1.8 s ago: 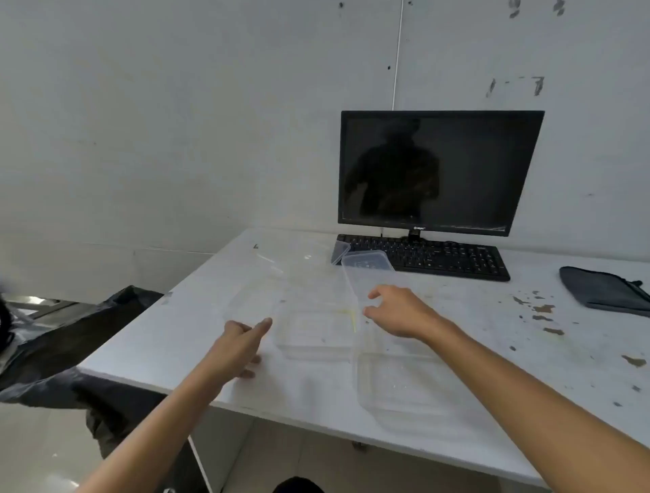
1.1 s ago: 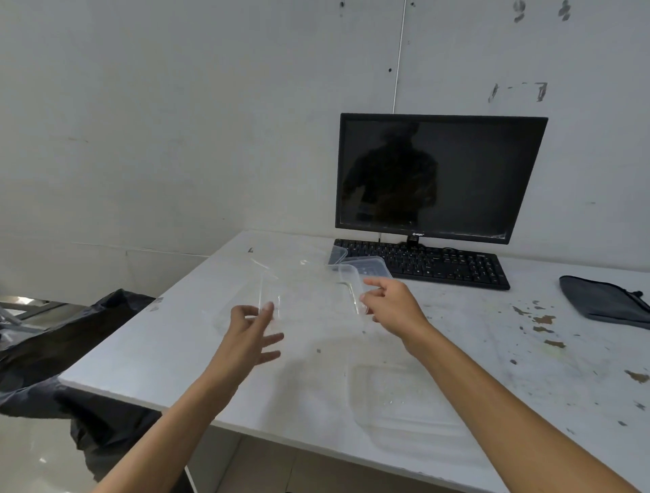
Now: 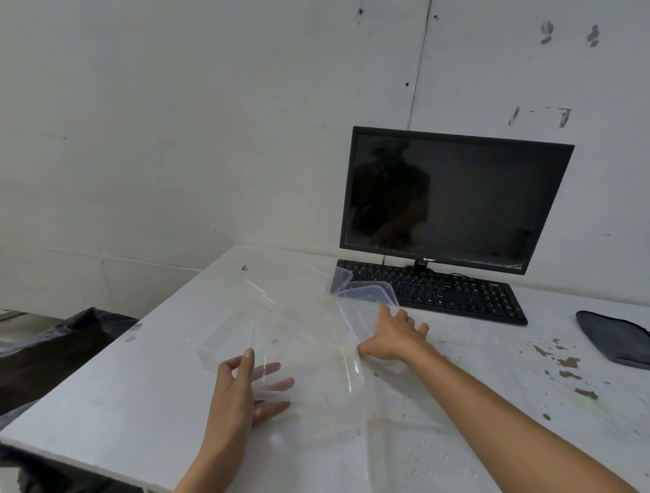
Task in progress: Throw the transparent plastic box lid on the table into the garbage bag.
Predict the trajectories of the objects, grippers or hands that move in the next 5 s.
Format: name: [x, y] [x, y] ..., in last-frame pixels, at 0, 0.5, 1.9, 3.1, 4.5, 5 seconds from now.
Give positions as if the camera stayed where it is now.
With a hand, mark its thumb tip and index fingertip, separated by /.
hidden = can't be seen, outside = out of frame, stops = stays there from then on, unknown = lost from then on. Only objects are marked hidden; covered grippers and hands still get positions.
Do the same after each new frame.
transparent plastic box: [307, 364] [308, 370] [301, 363] [356, 380] [120, 354] [33, 319]
transparent plastic lid: [368, 315] [360, 285] [300, 353] [359, 376] [106, 349] [21, 314]
left hand: [251, 349]/[258, 358] [255, 351]/[265, 349] [262, 370]/[252, 338] [290, 313]/[308, 338] outside/[27, 348] outside
right hand: [357, 350]/[383, 308] [389, 302]/[367, 278] [340, 359]/[348, 309] [414, 313]/[377, 331] [178, 325]/[179, 330] [50, 298]/[76, 276]

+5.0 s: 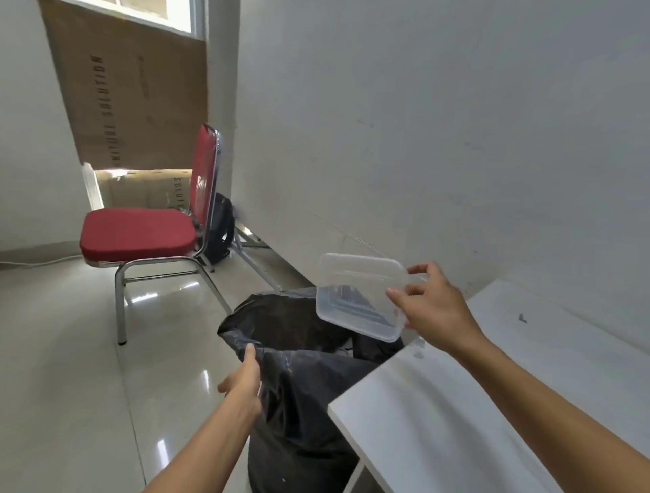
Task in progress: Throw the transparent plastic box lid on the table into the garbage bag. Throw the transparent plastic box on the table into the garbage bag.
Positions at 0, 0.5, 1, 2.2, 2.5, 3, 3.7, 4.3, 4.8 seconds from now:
transparent plastic box: [362, 299] [342, 337] hidden hidden hidden hidden hidden hidden hidden
transparent plastic lid: [362, 293] [341, 332] hidden hidden hidden hidden hidden hidden hidden
black garbage bag: [305, 371] [320, 354] [322, 361] [312, 389] stops
left hand: [252, 344]/[231, 384] [294, 334]/[293, 330] [306, 335]/[303, 331] outside/[542, 437] outside [584, 472]/[550, 473] outside/[635, 477] outside/[623, 470] outside/[603, 466]
right hand: [385, 287]/[405, 271] [344, 315]/[346, 303] [365, 308]/[353, 304] outside [620, 480]/[616, 450] outside outside outside outside

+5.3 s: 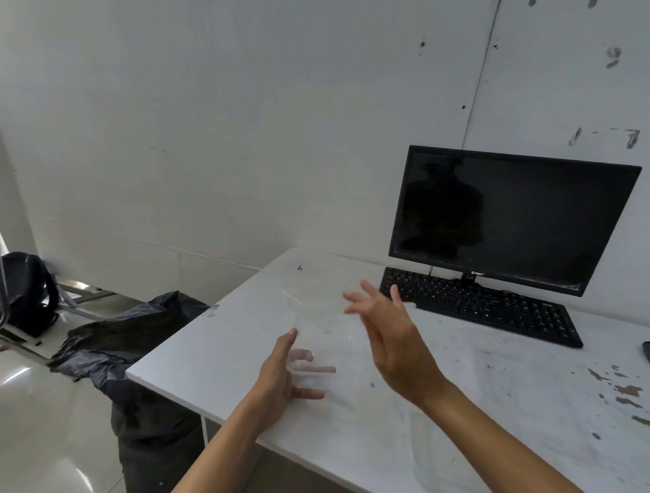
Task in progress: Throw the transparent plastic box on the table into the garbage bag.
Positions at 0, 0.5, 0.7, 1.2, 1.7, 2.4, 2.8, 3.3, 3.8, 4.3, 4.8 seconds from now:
transparent plastic box: [323, 333] [318, 345] [315, 345] [310, 343] [310, 343] [307, 324] [243, 316] [151, 303] [147, 349] hidden hidden
transparent plastic lid: [343, 317] [321, 330] [318, 330] [311, 330] [311, 331] [309, 317] [250, 311] [157, 303] [149, 350] hidden hidden
black garbage bag: [137, 376] [137, 376] [137, 376] [137, 376] [137, 376] [137, 376] [137, 376] [137, 376] [131, 347] [136, 368] [161, 368]
left hand: [297, 329]/[309, 330] [279, 332]/[304, 333] [279, 332]/[307, 333] [279, 332]/[313, 341] [292, 332]/[309, 333] [312, 355]/[296, 314] [192, 323]/[193, 312] [85, 337]/[103, 371] [89, 336]/[111, 334] [116, 340]/[99, 340] [227, 326]/[219, 314]
right hand: [362, 317]/[346, 314] [357, 358]/[337, 359] [354, 358]/[340, 363] [326, 368]/[316, 355] [329, 374]/[318, 365] [336, 337]/[330, 336] [281, 308]/[282, 315] [171, 280]/[180, 280] [146, 328]/[162, 331] [192, 294]/[183, 298] [314, 324]/[302, 328]

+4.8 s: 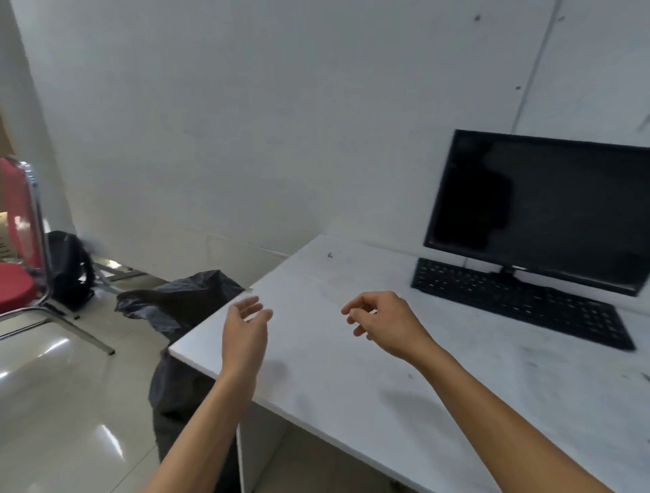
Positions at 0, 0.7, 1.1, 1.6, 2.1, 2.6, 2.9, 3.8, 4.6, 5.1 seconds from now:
transparent plastic box: hidden [524, 462] [503, 434] [439, 375] [377, 343] [371, 337] [365, 341] [369, 345] [297, 309] [227, 269]
transparent plastic lid: hidden [453, 325] [453, 325] [453, 325] [419, 318] [410, 281] [371, 319] [371, 333] [297, 302] [226, 265]
left hand: [268, 310]/[259, 298] [461, 395]/[453, 405] [444, 367]/[442, 375] [399, 329]/[417, 325] [359, 312]/[368, 313] [344, 309]/[362, 308] [347, 320]/[371, 309] [372, 333]/[384, 325] [293, 327]/[292, 325] [140, 305]/[144, 323]
right hand: [357, 312]/[344, 315] [563, 416]/[554, 398] [554, 410]/[552, 415] [475, 367]/[472, 371] [411, 336]/[450, 301] [397, 298]/[426, 279] [358, 344]/[377, 306] [359, 364]/[384, 321] [324, 305]/[324, 299] [247, 256]/[249, 263]

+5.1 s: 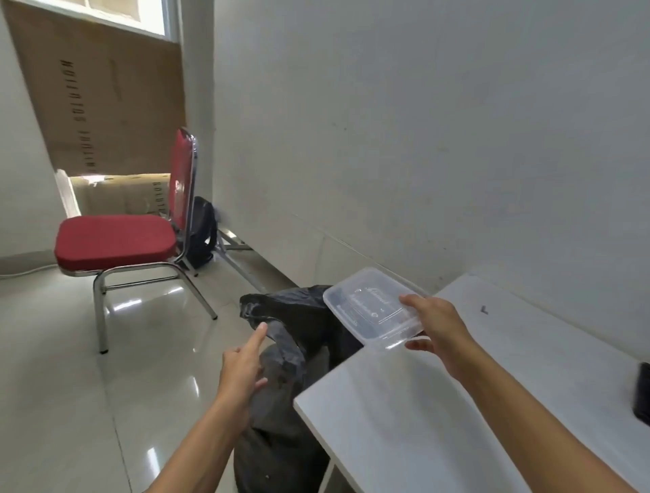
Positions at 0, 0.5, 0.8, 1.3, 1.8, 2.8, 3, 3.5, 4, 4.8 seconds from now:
transparent plastic box: [374, 310] [333, 344] [313, 364] hidden hidden hidden hidden hidden hidden hidden
transparent plastic lid: [372, 304] [328, 340] [309, 359] hidden hidden hidden hidden hidden hidden hidden
transparent plastic box: [544, 390] [544, 390] [544, 390] [544, 390] [544, 390] [544, 390] [544, 390] [539, 469] outside outside
black garbage bag: [284, 371] [294, 355] [299, 338] [303, 349] [331, 390] stops
left hand: [268, 326]/[268, 348] [286, 324]/[285, 326] [281, 313]/[281, 311] [297, 326]/[288, 310] [384, 339]/[373, 320] [534, 426]/[547, 371] [557, 442]/[553, 410] [555, 468]/[503, 424] outside outside
right hand: [401, 299]/[399, 308] [337, 318]/[346, 323] [301, 338]/[320, 348] [342, 316]/[329, 314] [508, 392]/[493, 386] outside outside outside outside outside

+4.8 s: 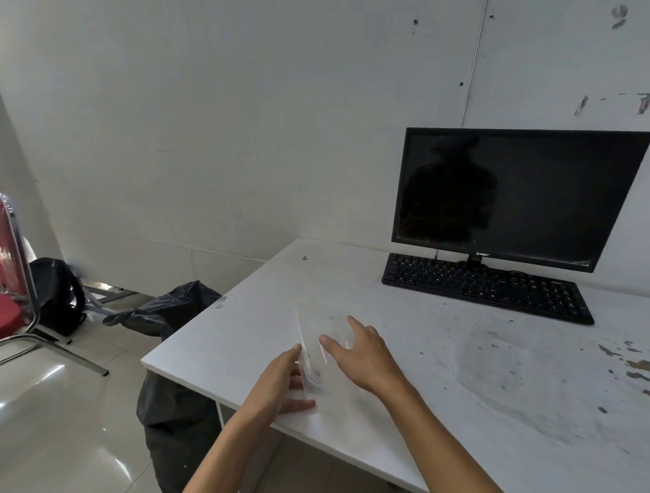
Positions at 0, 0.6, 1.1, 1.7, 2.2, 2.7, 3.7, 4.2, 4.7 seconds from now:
transparent plastic box: [327, 361] [318, 359] [266, 326] [227, 274] [195, 312] [204, 329] hidden hidden hidden
transparent plastic lid: [333, 346] [322, 348] [248, 326] [199, 265] [171, 298] [186, 318] hidden hidden hidden
black garbage bag: [168, 361] [168, 361] [168, 361] [168, 361] [159, 331] [160, 323] [178, 303] [174, 295] [174, 295]
left hand: [299, 344]/[317, 355] [314, 355]/[320, 357] [266, 347]/[277, 349] [123, 309]/[130, 327] [133, 312]/[137, 312] [114, 301]/[128, 301] [152, 292]/[145, 295] [267, 303]/[265, 293] [276, 305]/[276, 301]
right hand: [323, 334]/[351, 314] [315, 337]/[348, 303] [305, 329]/[295, 341] [235, 262]/[243, 261] [195, 288]/[205, 290] [217, 318]/[223, 318] [266, 267]/[259, 259] [328, 285]/[326, 279] [322, 281]/[331, 272]

